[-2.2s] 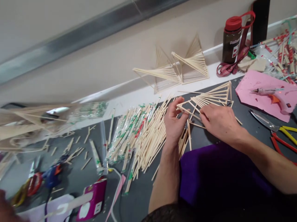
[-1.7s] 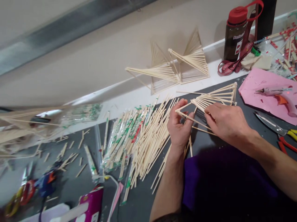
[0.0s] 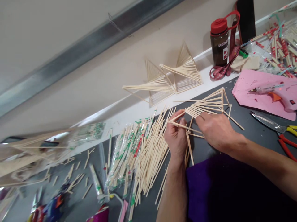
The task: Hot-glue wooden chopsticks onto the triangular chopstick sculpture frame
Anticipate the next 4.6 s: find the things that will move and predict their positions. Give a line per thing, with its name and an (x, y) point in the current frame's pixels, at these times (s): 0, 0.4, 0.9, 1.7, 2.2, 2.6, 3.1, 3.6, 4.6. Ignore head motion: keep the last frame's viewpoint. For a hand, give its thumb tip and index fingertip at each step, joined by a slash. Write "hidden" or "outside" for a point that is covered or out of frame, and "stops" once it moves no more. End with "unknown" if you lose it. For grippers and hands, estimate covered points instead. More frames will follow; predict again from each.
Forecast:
left hand: (183, 118)/(182, 112) (183, 118)/(182, 112) (184, 117)/(183, 112) (184, 117)/(182, 111) (184, 117)/(182, 111) (184, 117)/(182, 111) (183, 117)/(182, 112) (183, 117)/(183, 112) (185, 125)/(177, 111)

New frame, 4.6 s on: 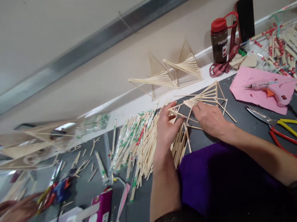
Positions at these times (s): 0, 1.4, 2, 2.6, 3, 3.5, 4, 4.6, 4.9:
wooden chopstick: (195, 110) (198, 108) (202, 112) stops
left hand: (183, 116)/(176, 104) (189, 111)/(200, 115) (189, 111)/(203, 110) (192, 112)/(203, 111) stops
right hand: (199, 112)/(195, 113) (197, 110)/(195, 109) (227, 111)/(223, 113) (222, 125)/(219, 124) (219, 126)/(221, 129) stops

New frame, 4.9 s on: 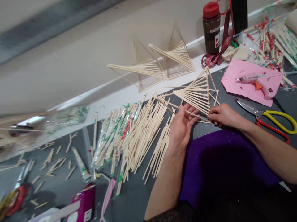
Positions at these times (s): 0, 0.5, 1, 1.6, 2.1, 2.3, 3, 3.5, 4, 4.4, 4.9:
left hand: (181, 104)/(193, 103) (188, 122)/(183, 118) (175, 102)/(169, 91) (170, 96)/(171, 93) (170, 94)/(171, 94) (171, 94)/(172, 94) (171, 94)/(172, 94) stops

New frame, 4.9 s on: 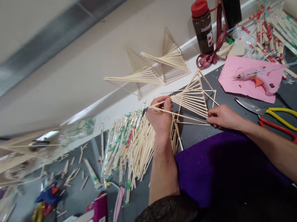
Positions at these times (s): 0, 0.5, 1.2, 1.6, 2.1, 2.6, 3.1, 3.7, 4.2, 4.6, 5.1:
left hand: (169, 98)/(169, 98) (169, 98)/(169, 98) (169, 102)/(165, 96) (168, 100)/(168, 98) (168, 99)/(169, 98) (167, 99)/(168, 98) (168, 99)/(167, 97) (169, 99)/(168, 99) (169, 99)/(168, 96) (173, 100)/(169, 96) (171, 113)/(156, 98)

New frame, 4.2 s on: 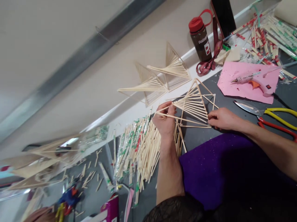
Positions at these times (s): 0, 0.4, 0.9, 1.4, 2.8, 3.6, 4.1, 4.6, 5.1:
pink hot glue gun: (255, 80) (255, 80) (255, 80) (255, 80) hidden (278, 34) (208, 94) (196, 94) (193, 96)
left hand: (172, 105)/(171, 103) (175, 105)/(172, 102) (174, 117)/(161, 104) (190, 120)/(187, 117) (190, 111)/(189, 113) (189, 112)/(189, 113) (189, 114)/(190, 113) (186, 115)/(187, 115) (186, 115)/(187, 116)
right hand: (210, 122)/(210, 126) (211, 121)/(209, 125) (212, 120)/(208, 123) (213, 115)/(213, 120) unknown

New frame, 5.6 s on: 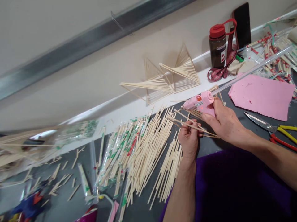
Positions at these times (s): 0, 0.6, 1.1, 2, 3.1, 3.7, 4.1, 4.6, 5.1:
pink hot glue gun: (203, 102) (203, 103) (203, 104) (246, 134) (246, 134) (246, 135) (257, 129) (266, 94) (267, 90)
right hand: (203, 112)/(203, 109) (203, 114)/(202, 109) (204, 114)/(204, 109) (249, 144)/(253, 142) (246, 146)/(248, 142) (246, 147)/(247, 140) (256, 142)/(259, 137) (278, 90)/(274, 97) (273, 91)/(274, 93)

